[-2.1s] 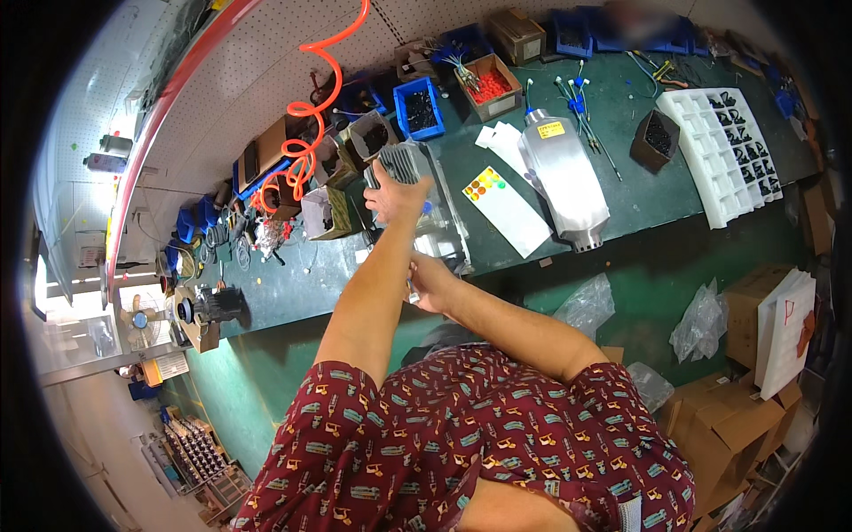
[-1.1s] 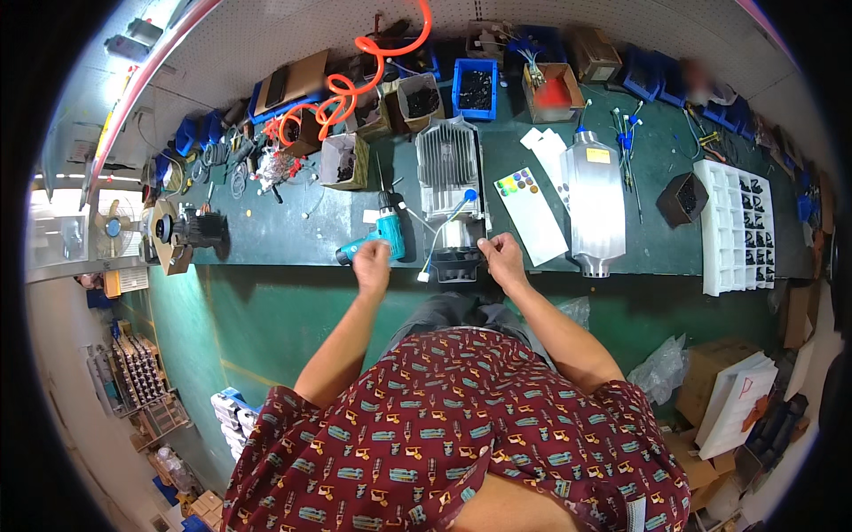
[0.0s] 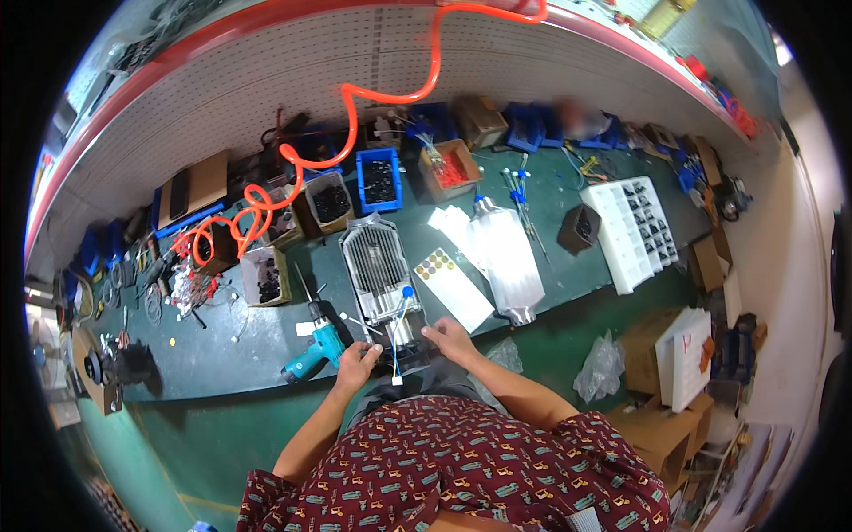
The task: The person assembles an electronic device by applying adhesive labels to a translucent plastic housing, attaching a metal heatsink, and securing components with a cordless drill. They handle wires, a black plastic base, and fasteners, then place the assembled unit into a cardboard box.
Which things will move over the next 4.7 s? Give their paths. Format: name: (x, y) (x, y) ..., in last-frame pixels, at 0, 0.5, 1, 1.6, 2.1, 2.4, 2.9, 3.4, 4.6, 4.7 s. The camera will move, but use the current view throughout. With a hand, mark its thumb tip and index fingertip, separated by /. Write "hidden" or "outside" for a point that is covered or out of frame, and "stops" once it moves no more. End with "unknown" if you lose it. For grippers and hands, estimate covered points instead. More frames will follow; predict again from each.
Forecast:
left hand: (379, 348)/(374, 353) (344, 342)/(345, 348) (293, 235)/(293, 228) (289, 209)/(285, 216) (330, 314)/(332, 314) (363, 340)/(365, 344) (366, 341)/(360, 348) (363, 338)/(362, 346) (345, 372)/(346, 377) (338, 369)/(339, 372)
right hand: (424, 330)/(435, 334) (440, 314)/(448, 321) (470, 320)/(476, 324) (494, 365)/(497, 373) (447, 324)/(452, 330) (427, 324)/(432, 328) (443, 327)/(448, 332) (444, 315)/(448, 319) (451, 178)/(451, 173) (451, 176)/(451, 171)

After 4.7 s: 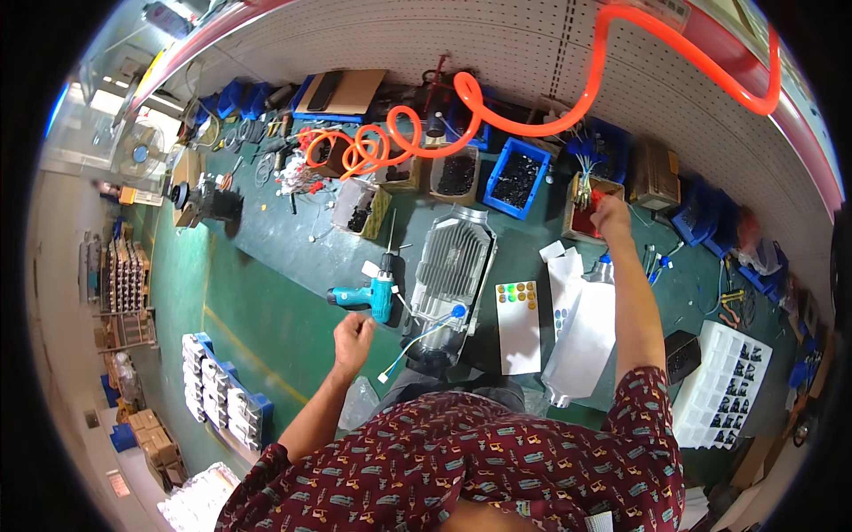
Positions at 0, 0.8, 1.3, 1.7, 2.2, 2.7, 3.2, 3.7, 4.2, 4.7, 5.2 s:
small red cap: hidden (444, 290) (415, 311) (408, 294) (442, 238) (444, 229) (432, 235) stops
small red cap: hidden (477, 303) hidden hidden hidden (484, 265) (481, 289) (482, 296) (477, 297) (491, 252) (491, 248)
left hand: (372, 323)/(371, 325) (439, 297)/(440, 287) (410, 317)/(409, 306) (405, 288)/(406, 296) (442, 231)/(438, 240) (446, 235)/(436, 234) (457, 297)/(459, 285) (458, 306)/(465, 298) (457, 308)/(460, 298) (481, 260)/(485, 254) (450, 258)/(453, 242)
right hand: (598, 215)/(602, 209) (450, 291)/(450, 293) (417, 313)/(426, 316) (410, 292)/(418, 295) (444, 247)/(447, 239) (491, 235)/(465, 239) (485, 264)/(465, 262) (472, 303)/(472, 302) (469, 300)/(472, 307) (489, 250)/(489, 253) (485, 246)/(490, 251)

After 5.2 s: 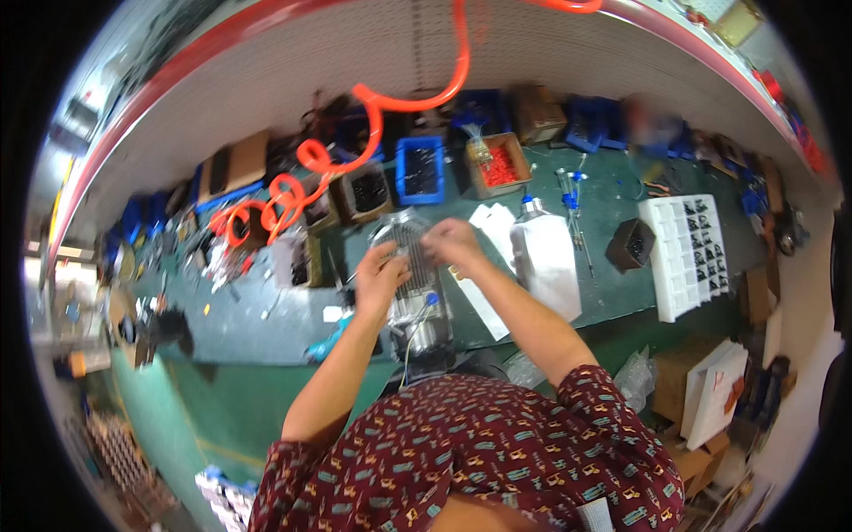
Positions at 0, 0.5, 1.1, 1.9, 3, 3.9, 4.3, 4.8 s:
thin wire with red connector: hidden hidden (475, 278) (379, 273) (363, 345) (374, 352) stops
left hand: (399, 260)/(393, 247) (378, 307)/(378, 297) (360, 342)/(361, 334) (257, 273)/(263, 267) (296, 242)/(297, 239) (304, 222)/(304, 217) (285, 225)/(284, 222) (264, 252)/(266, 252)
right hand: (422, 238)/(428, 240) (431, 238)/(436, 234) (473, 264)/(473, 270) (387, 268)/(387, 271) (365, 363)/(360, 361) (373, 374)/(368, 370) stops

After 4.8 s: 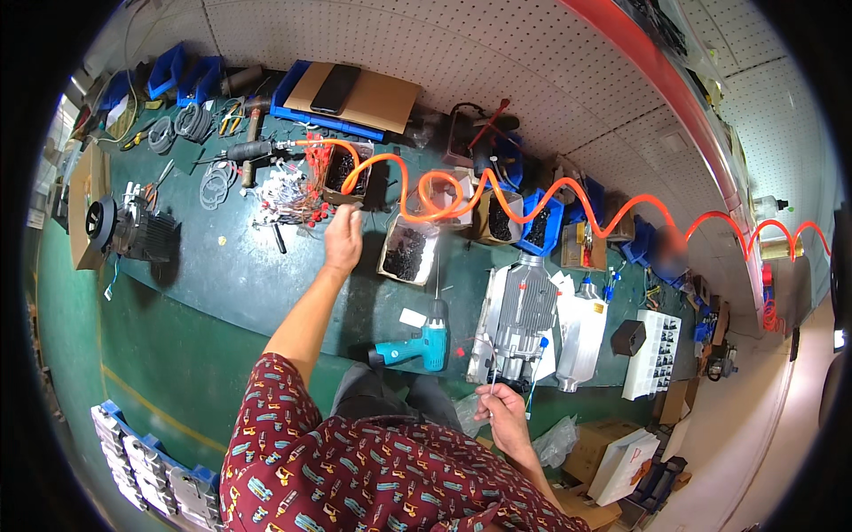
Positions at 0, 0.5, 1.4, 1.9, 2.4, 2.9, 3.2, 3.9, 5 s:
thin wire with red connector: (490, 375) (485, 368) (513, 300) (534, 358) (541, 317) (563, 284) (563, 288) (529, 275) (530, 283)
left hand: (357, 212)/(356, 213) (328, 227)/(330, 225) (497, 332)/(493, 334) (540, 345)/(536, 338) (536, 322)/(534, 329) (554, 299)/(545, 307) (552, 299)/(544, 301) (512, 305)/(502, 313) (520, 316)/(516, 295)
right hand: (485, 396)/(477, 393) (480, 390)/(472, 388) (509, 325)/(498, 322) (548, 330)/(539, 342) (562, 297)/(552, 295) (572, 271)/(563, 277) (571, 270)/(565, 279) (531, 281)/(534, 260) (534, 266)/(529, 259)

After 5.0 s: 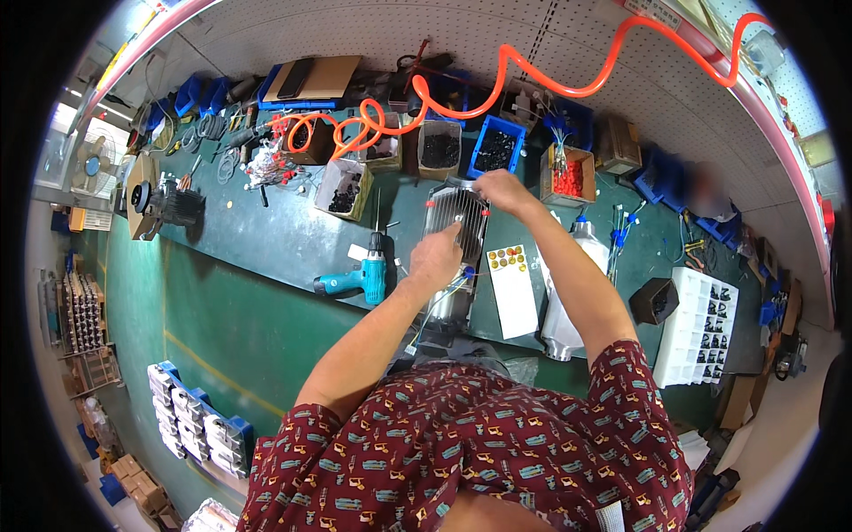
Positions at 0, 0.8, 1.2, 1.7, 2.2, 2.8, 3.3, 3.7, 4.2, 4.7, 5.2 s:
thin wire with red connector: (469, 213) (489, 232) (487, 231) (488, 229) (480, 221) (474, 238) (462, 224) (460, 226) (461, 228) (459, 232) (450, 253)
left hand: (451, 247)/(453, 226) (448, 250)/(451, 226) (448, 249)/(452, 227) (448, 249)/(451, 227) (448, 249)/(449, 228) (449, 250)/(450, 227) (454, 250)/(454, 227) (460, 252)/(453, 231) (458, 259)/(449, 255) (451, 263)/(445, 261) (436, 264)/(444, 256)
right hand: (472, 193)/(475, 189) (503, 197)/(499, 184) (493, 203)/(490, 193) (504, 184)/(497, 178) (475, 178)/(473, 177) (456, 187)/(455, 182) (465, 216)/(461, 213) (465, 217)/(462, 215) (464, 219)/(461, 215) (470, 231)/(466, 218) (451, 261)/(453, 253)

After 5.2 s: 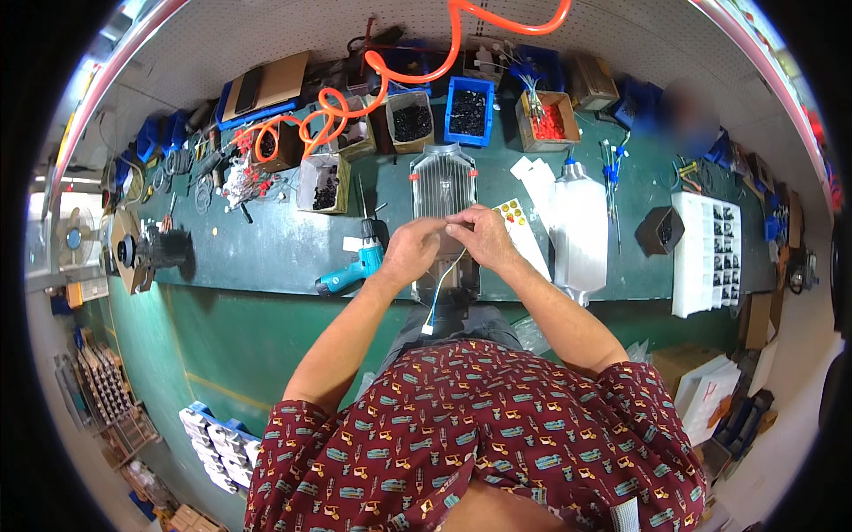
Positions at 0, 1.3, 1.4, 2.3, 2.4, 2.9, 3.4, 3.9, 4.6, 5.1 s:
thin wire with red connector: (447, 221) (472, 222) (473, 222) hidden hidden hidden hidden hidden hidden hidden
green circuit board with wires: hidden hidden hidden hidden hidden hidden (698, 287) (721, 274) (599, 294) (508, 351)
left hand: (436, 235)/(442, 225) (461, 212)/(460, 205) (461, 212)/(460, 205) (457, 210)/(455, 203) (451, 208)/(447, 203) (441, 208)/(440, 200) (529, 262)/(525, 258) (580, 288)/(576, 287) (595, 286)/(588, 247) (498, 369)/(497, 352)
right hand: (451, 229)/(451, 220) (468, 229)/(474, 233) (469, 229)/(474, 233) (491, 224)/(489, 232) (505, 237)/(501, 247) (552, 373)/(554, 378) (697, 282)/(701, 281) (724, 280)/(724, 282) (624, 288)/(620, 280) (517, 345)/(510, 318)

